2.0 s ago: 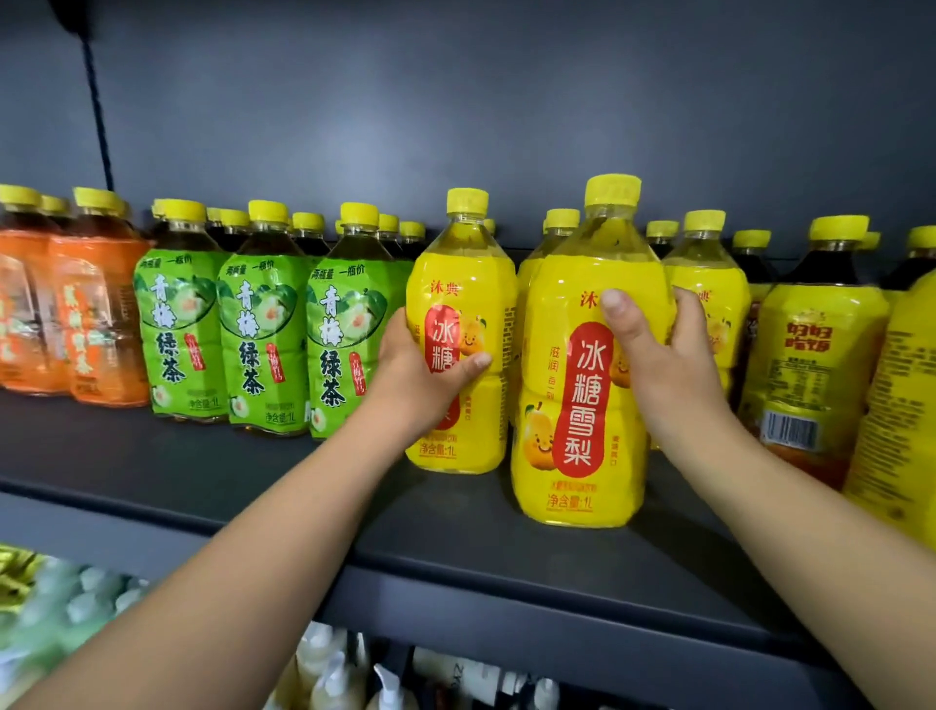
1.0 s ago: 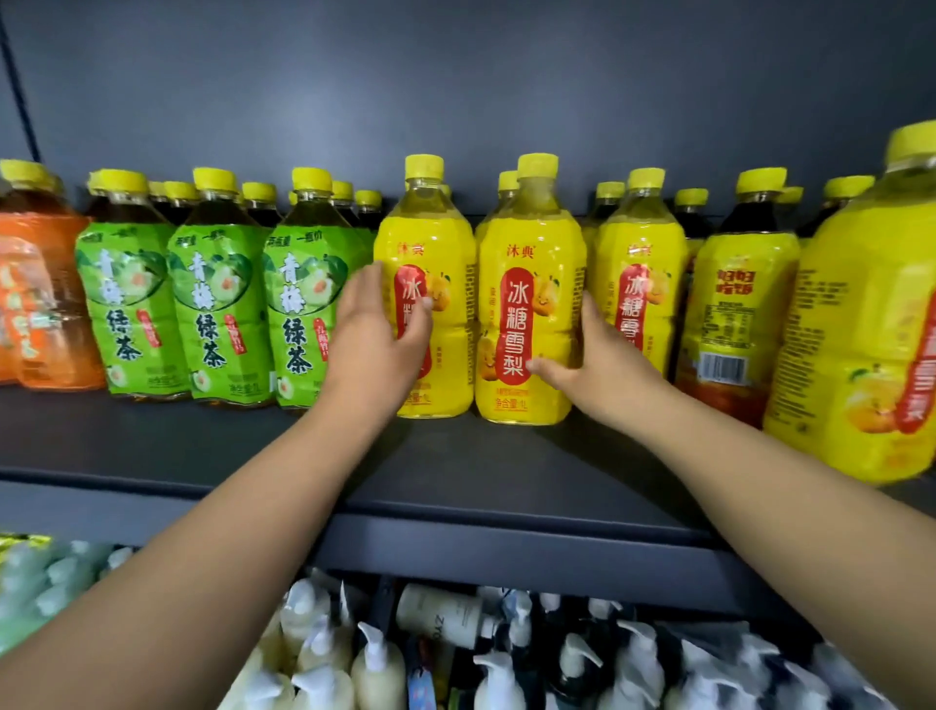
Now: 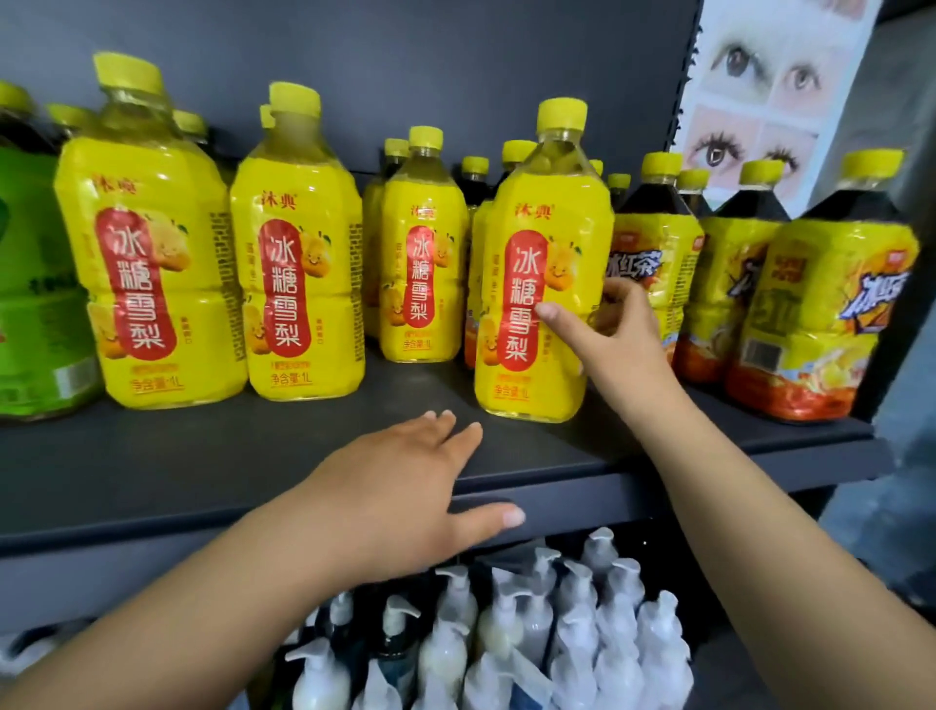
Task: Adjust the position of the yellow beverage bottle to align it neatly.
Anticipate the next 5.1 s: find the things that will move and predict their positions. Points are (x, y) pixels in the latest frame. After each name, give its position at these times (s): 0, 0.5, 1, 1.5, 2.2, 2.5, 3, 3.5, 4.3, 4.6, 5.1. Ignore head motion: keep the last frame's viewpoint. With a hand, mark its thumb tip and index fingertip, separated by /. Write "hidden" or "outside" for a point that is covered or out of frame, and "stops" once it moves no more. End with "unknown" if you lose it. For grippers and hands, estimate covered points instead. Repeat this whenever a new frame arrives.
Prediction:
yellow pear drink bottle: (541, 278) (417, 262) (414, 262) stops
iced black tea bottle: (490, 256) (490, 256) (490, 256) (507, 256) (549, 282) (554, 276) (497, 264) stops
iced black tea bottle: (652, 271) (652, 271) (652, 271) (652, 271) (652, 271) (652, 271) (652, 271) (652, 271) (652, 271) (643, 276) (528, 292)
left hand: (525, 507)/(495, 401) (513, 515)/(496, 402) (511, 500)/(497, 408) (554, 240)/(489, 242) (577, 302)/(494, 243) (539, 234)/(519, 213) (457, 201)/(442, 132) (467, 215)/(441, 157) (513, 218)/(501, 202) (562, 246)/(544, 223) (565, 263)/(519, 156)
right hand: (525, 297)/(585, 279) (414, 286)/(450, 281) (431, 292)/(466, 330) (634, 238)/(691, 203) (616, 236)/(676, 197) (533, 257)/(595, 188) (475, 245)/(531, 190) (480, 280)/(539, 216) (647, 217)/(736, 175) (639, 242)/(712, 217) (564, 272)/(541, 255)

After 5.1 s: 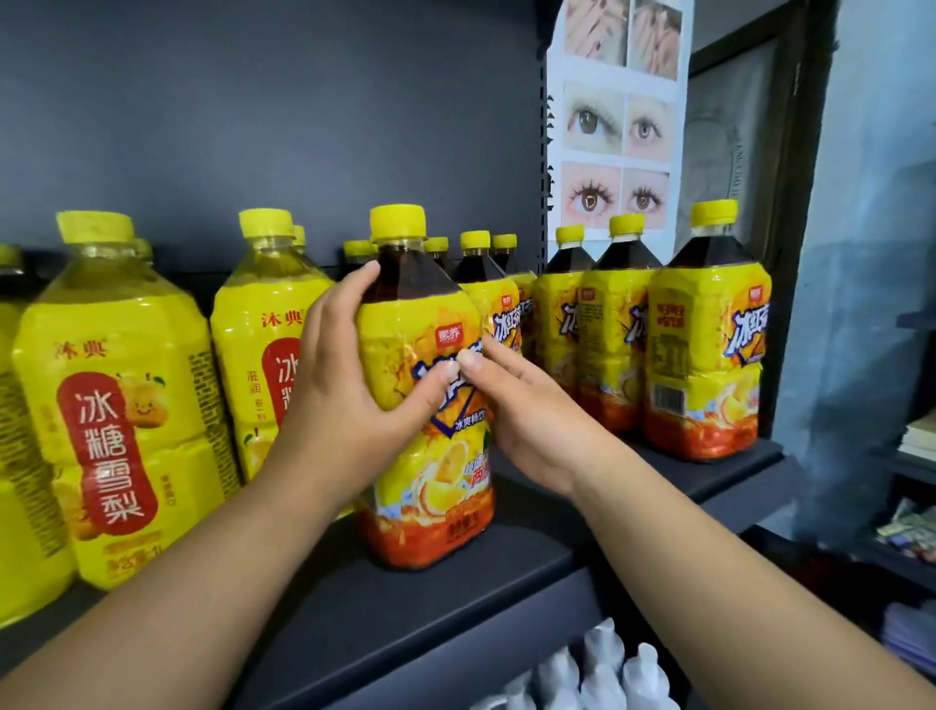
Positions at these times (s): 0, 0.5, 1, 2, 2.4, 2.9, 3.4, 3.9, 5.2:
iced black tea bottle: (418, 398) (423, 392) (417, 386) (418, 365) (424, 362) (417, 363) (407, 357) stops
iced black tea bottle: (487, 315) (484, 329) (500, 327) (533, 340) (533, 340) (533, 340) hidden hidden hidden
iced black tea bottle: (708, 340) (708, 340) (708, 340) (708, 340) (693, 338) (566, 350) (523, 345) (523, 338) (690, 316)
iced black tea bottle: (560, 315) (560, 315) (560, 315) (560, 315) (560, 315) (560, 315) (560, 315) (560, 315) (521, 322)
left hand: (450, 365)/(381, 256) (443, 346)/(380, 249) (429, 338)/(378, 265) (439, 330)/(395, 256) (458, 355)/(439, 301) (503, 385)/(463, 337) (545, 285)/(529, 236) (535, 300)/(508, 262) (650, 303)/(587, 217)
right hand: (456, 365)/(433, 343) (467, 330)/(507, 322) (468, 328)/(529, 326) (743, 296)/(792, 245) (689, 335)/(701, 333) (554, 335)/(604, 333) (496, 384)/(518, 339) (653, 275)/(606, 302) (559, 314)/(537, 314)

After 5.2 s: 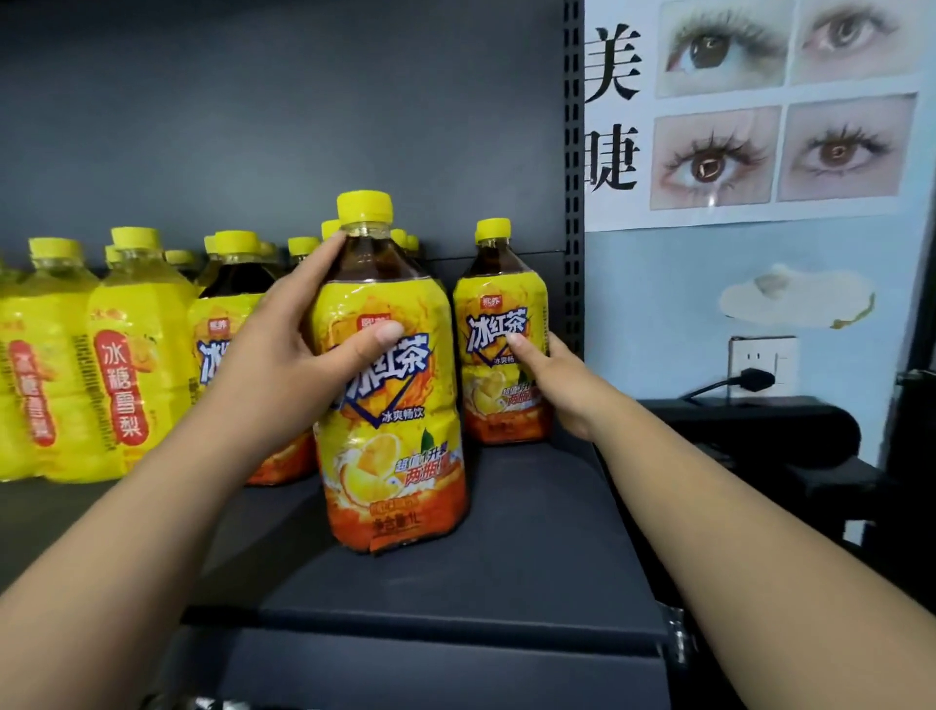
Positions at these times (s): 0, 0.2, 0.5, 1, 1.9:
iced black tea bottle: (385, 384) (377, 386) (375, 386) (465, 373) (443, 357)
left hand: (398, 330)/(352, 211) (394, 331)/(342, 217) (427, 369)/(306, 260) (430, 414)/(388, 322) (404, 362)/(311, 280)
right hand: (502, 331)/(508, 328) (492, 340)/(496, 335) (487, 345)/(503, 337) (459, 369)/(506, 307) (437, 358)/(501, 299)

